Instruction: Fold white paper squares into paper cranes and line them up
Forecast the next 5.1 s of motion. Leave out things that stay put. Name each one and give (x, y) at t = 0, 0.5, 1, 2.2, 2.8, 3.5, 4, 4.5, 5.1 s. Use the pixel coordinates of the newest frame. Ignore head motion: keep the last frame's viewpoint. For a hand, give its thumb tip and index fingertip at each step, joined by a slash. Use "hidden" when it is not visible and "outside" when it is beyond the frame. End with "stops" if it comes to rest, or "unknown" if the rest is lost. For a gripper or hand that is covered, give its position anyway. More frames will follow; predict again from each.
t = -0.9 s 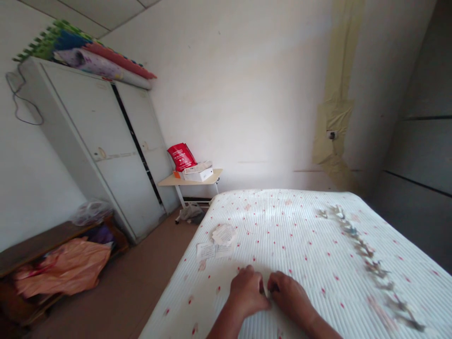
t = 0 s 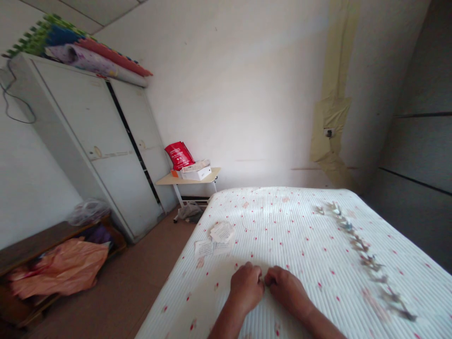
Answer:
folded white paper: (263, 282) (269, 273) (268, 269) (269, 268) (268, 268) (272, 272) (274, 272) (273, 270) (269, 268)
left hand: (258, 282)/(260, 281) (264, 277)/(268, 279) (267, 277)/(269, 272) (264, 268)/(270, 260) (263, 270)/(270, 257) (264, 272)/(276, 265) (268, 278)/(275, 275) (266, 277)/(273, 271) (265, 274)/(269, 269)
right hand: (277, 284)/(268, 284) (275, 271)/(272, 275) (276, 272)/(271, 272) (271, 272)/(270, 272) (271, 268)/(264, 266) (276, 263)/(271, 267) (276, 263)/(272, 264) (276, 262)/(272, 262) (272, 273)/(270, 270)

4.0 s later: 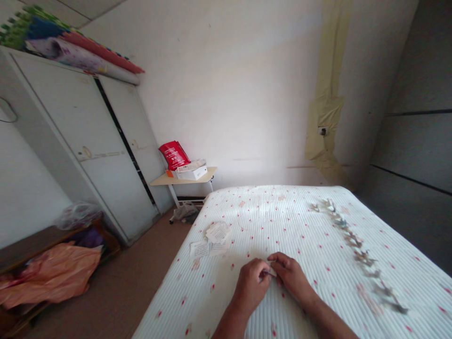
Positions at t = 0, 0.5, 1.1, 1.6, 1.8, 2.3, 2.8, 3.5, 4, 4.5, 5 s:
left hand: (265, 277)/(271, 274) (262, 277)/(270, 270) (262, 274)/(265, 268) (261, 275)/(264, 268) (261, 276)/(264, 269) (260, 276)/(265, 269) (262, 275)/(265, 270) (262, 274)/(263, 269) stops
right hand: (272, 262)/(268, 263) (272, 261)/(268, 261) (268, 272)/(267, 270) (268, 274)/(267, 271) (267, 273)/(267, 271) (267, 271)/(267, 271) (266, 269)/(266, 272) (267, 270)/(266, 272) (267, 271)/(266, 269) (267, 267)/(267, 270) (268, 265)/(266, 268)

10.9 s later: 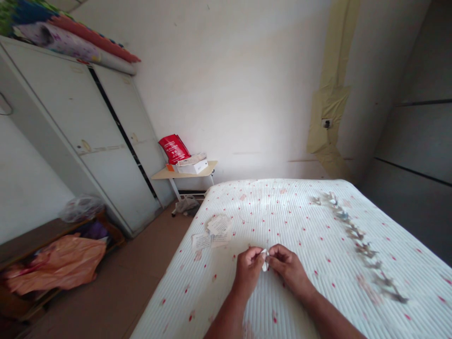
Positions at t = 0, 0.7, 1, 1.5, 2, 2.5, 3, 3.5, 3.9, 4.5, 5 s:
folded white paper: (265, 260) (264, 259) (265, 259) (265, 257) (268, 259) (269, 260) (269, 261) (268, 265) (270, 267) stops
left hand: (266, 253)/(268, 258) (266, 264)/(271, 260) (265, 266)/(272, 263) (266, 266)/(272, 260) (265, 252)/(270, 254) (265, 251)/(269, 258) (269, 256)/(269, 259) (269, 259)/(269, 261) (270, 265)/(268, 248) (267, 271)/(269, 248) (264, 274)/(269, 249)

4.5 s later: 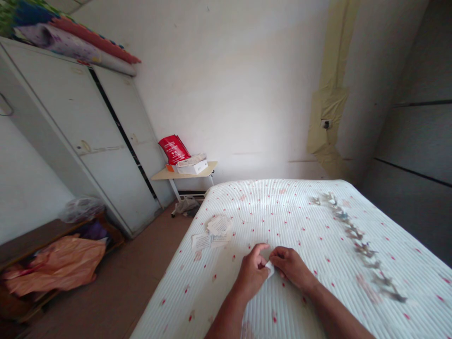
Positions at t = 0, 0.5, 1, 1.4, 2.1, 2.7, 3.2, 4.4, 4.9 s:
left hand: (267, 271)/(269, 248) (263, 274)/(269, 249) (262, 276)/(267, 275) (267, 279)/(269, 282) (267, 283)/(272, 271) (267, 281)/(272, 274) (267, 282)/(271, 272) (265, 286)/(269, 272) (265, 290)/(267, 285)

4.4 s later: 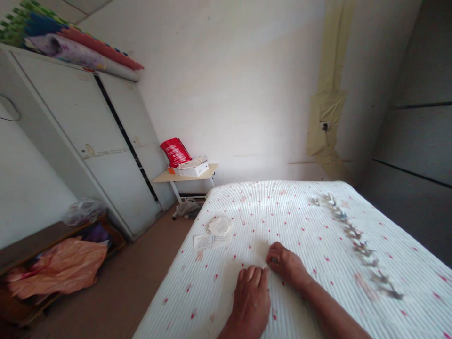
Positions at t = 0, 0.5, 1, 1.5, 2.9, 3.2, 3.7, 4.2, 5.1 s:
left hand: (265, 286)/(269, 272) (265, 290)/(267, 285) (265, 299)/(267, 292) (275, 293)/(276, 281) (273, 301)/(270, 287) (271, 303)/(267, 292) (280, 309)/(272, 277) (278, 312)/(272, 282) (278, 311)/(273, 281)

